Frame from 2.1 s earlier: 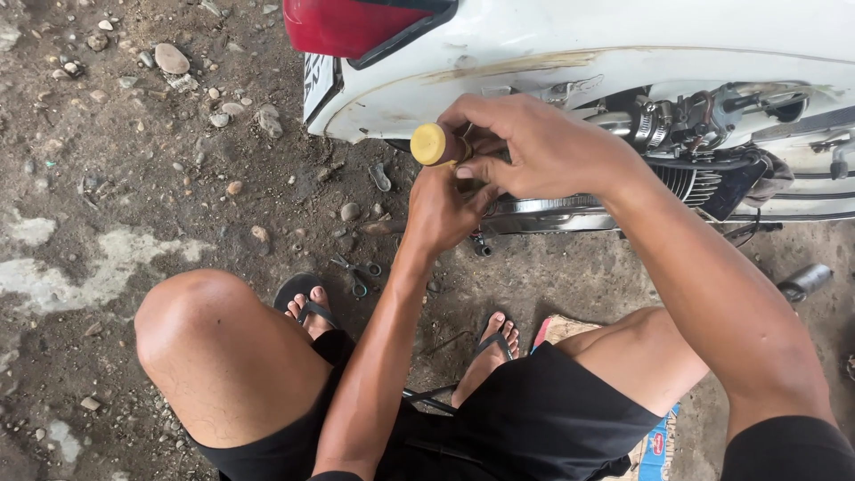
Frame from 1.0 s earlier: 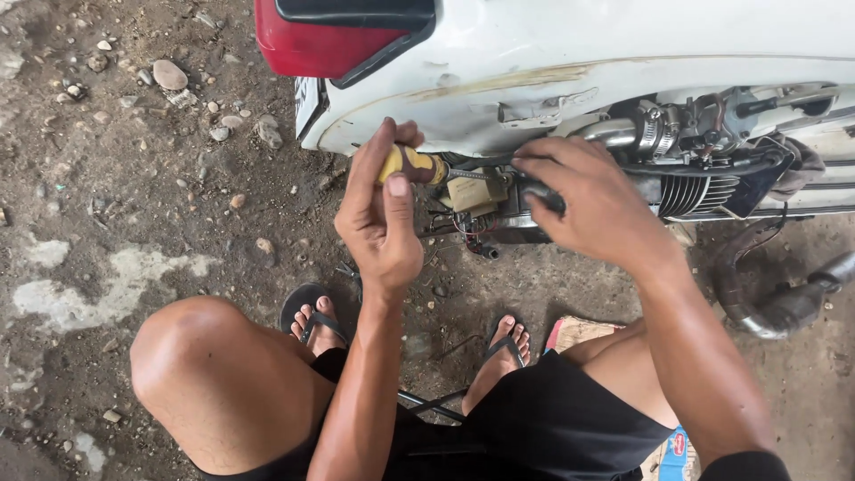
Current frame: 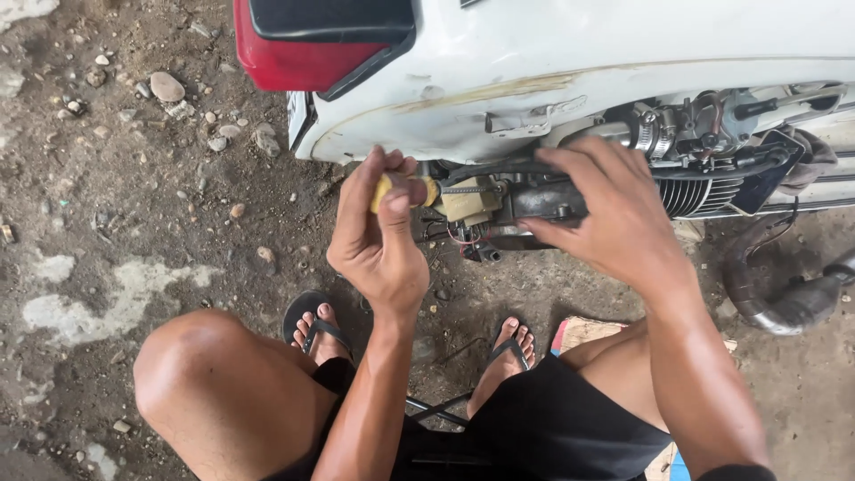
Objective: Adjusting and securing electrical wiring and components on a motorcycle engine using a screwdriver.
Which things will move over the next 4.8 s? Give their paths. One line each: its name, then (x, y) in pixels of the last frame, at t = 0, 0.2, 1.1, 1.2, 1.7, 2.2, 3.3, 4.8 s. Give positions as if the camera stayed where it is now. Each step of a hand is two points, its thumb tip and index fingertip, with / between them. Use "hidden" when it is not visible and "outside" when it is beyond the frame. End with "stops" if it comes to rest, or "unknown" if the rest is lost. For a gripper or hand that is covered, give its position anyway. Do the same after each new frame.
yellow and maroon screwdriver: (422, 192) (425, 193) (444, 180) (428, 181) (447, 180) (441, 173) (445, 181) (444, 184)
left hand: (398, 193)/(375, 157) (361, 194)/(375, 185) (357, 169)/(384, 166) (345, 177)/(365, 155) (364, 186)/(393, 160) (369, 171)/(380, 147) (346, 172)/(394, 146) (347, 170)/(378, 202)
right hand: (523, 229)/(542, 152) (571, 208)/(598, 156) (647, 181)/(648, 155) (646, 185)/(649, 158) (652, 183)/(663, 157) (655, 183)/(663, 156) (646, 181)/(649, 157) (645, 183)/(649, 153)

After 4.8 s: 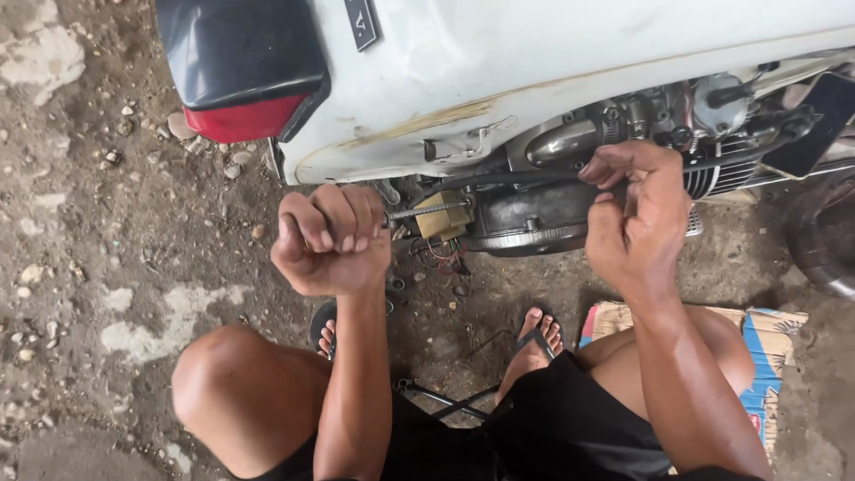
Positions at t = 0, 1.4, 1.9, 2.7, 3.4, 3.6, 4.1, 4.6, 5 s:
yellow and maroon screwdriver: (386, 218) (362, 222) (343, 244) (357, 236) (308, 246) (308, 250) (321, 257) (357, 231) (359, 233)
left hand: (282, 222)/(319, 247) (304, 227)/(336, 204) (285, 225)/(341, 248) (306, 218)/(346, 234) (214, 236)/(249, 251) (218, 243)/(246, 254) (228, 248)/(259, 258) (273, 209)/(311, 225) (274, 212)/(312, 227)
right hand: (612, 187)/(608, 157) (610, 199)/(598, 159) (611, 196)/(600, 158) (584, 198)/(554, 171) (444, 242)/(444, 200) (440, 240)/(443, 198) (445, 239)/(444, 195) (478, 247)/(484, 177) (463, 224)/(462, 200)

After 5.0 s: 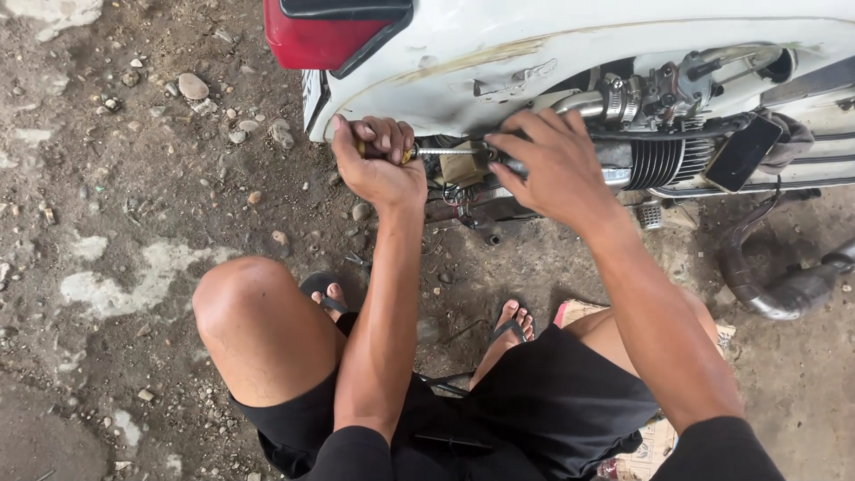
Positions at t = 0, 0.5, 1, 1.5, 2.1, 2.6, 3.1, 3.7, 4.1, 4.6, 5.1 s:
yellow and maroon screwdriver: (407, 152) (413, 155) (417, 137) (422, 140) (438, 142) (433, 142) (431, 135) (435, 131) (430, 123) (390, 155) (323, 198)
left hand: (336, 122)/(368, 139) (346, 124)/(380, 144) (388, 117)/(392, 105) (373, 133)/(370, 120) (388, 140)/(401, 108) (375, 125)/(395, 110) (348, 120)/(399, 134) (355, 116)/(396, 115) (359, 119)/(399, 126) (308, 140)/(344, 141) (259, 196)/(270, 199)
right hand: (490, 165)/(491, 145) (487, 160)/(487, 156) (495, 167)/(486, 150) (534, 157)/(529, 136) (542, 152)/(539, 134) (532, 166)/(545, 143) (530, 162)/(544, 146) (539, 151)/(545, 140) (547, 154)/(546, 142) (494, 156)/(500, 128) (463, 175)/(463, 131)

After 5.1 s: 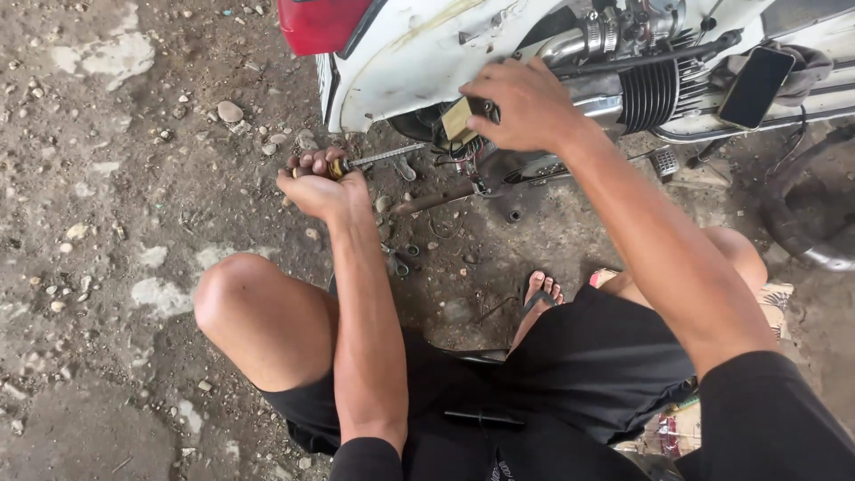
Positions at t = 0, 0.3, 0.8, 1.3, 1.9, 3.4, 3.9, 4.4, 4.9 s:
yellow and maroon screwdriver: (341, 166) (338, 168) (422, 194) (494, 207) (518, 181) (522, 183) (541, 181) (583, 183) (573, 190)
left hand: (287, 169)/(295, 168) (288, 174)/(294, 170) (386, 167)/(391, 168) (431, 156)/(435, 152) (444, 168)/(449, 163) (465, 180)/(461, 168) (451, 173)/(448, 162) (451, 173)/(438, 152) (443, 170)/(447, 165)
right hand: (463, 127)/(459, 89) (463, 131)/(457, 91) (443, 223)/(440, 193) (499, 231)/(505, 207) (516, 189)/(518, 189) (499, 177)/(498, 169) (520, 174)/(517, 165) (568, 171)/(560, 170) (551, 181)/(545, 179)

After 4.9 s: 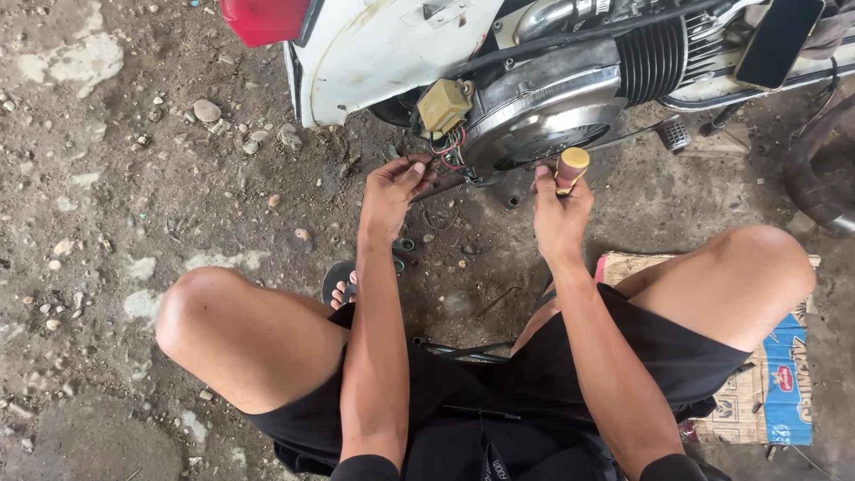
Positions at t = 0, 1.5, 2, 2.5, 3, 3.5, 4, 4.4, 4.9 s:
yellow and maroon screwdriver: (566, 179) (459, 189) (458, 188) (465, 181) (468, 179) (472, 187) (493, 193) (496, 192) (500, 191)
left hand: (422, 166)/(427, 160) (421, 160)/(414, 150) (415, 163)/(417, 156) (414, 162)/(419, 156) (414, 156)/(418, 151) (425, 167)/(418, 150) (397, 172)/(414, 173) (453, 181)/(449, 172) (456, 174)/(455, 171)
right hand: (542, 171)/(535, 169) (435, 173)/(435, 177) (434, 172)/(435, 184) (436, 166)/(441, 178) (438, 169)/(443, 176) (443, 178)/(450, 184) (465, 178)/(466, 178) (468, 176)/(469, 173) (472, 173)/(474, 171)

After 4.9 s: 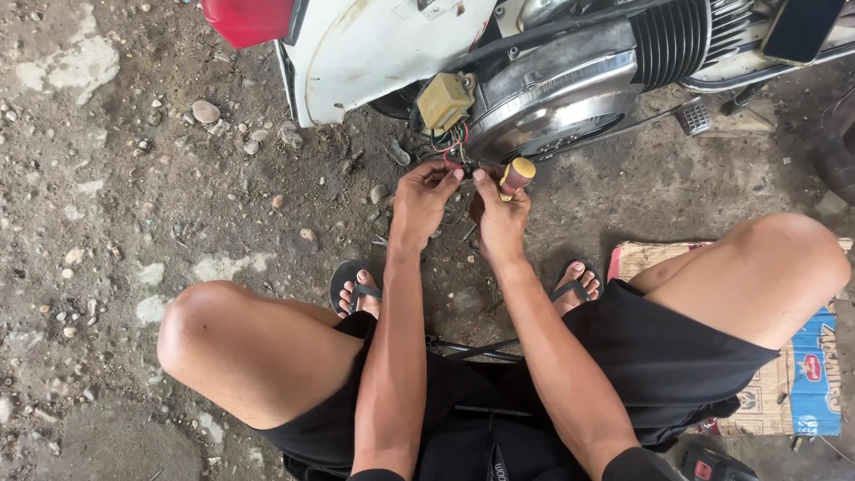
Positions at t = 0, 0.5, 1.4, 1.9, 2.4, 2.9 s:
yellow and maroon screwdriver: (509, 187) (511, 189) (519, 188) (491, 234) (490, 251) (512, 254)
left hand: (461, 172)/(460, 168) (470, 177)/(464, 162) (457, 167)/(462, 164) (447, 181)/(452, 191) (452, 188)/(455, 191) (424, 206)/(439, 217)
right hand: (478, 170)/(480, 167) (482, 177)/(482, 177) (498, 181)/(496, 183) (479, 235)/(482, 237) (489, 255)/(497, 249) (512, 249)/(513, 251)

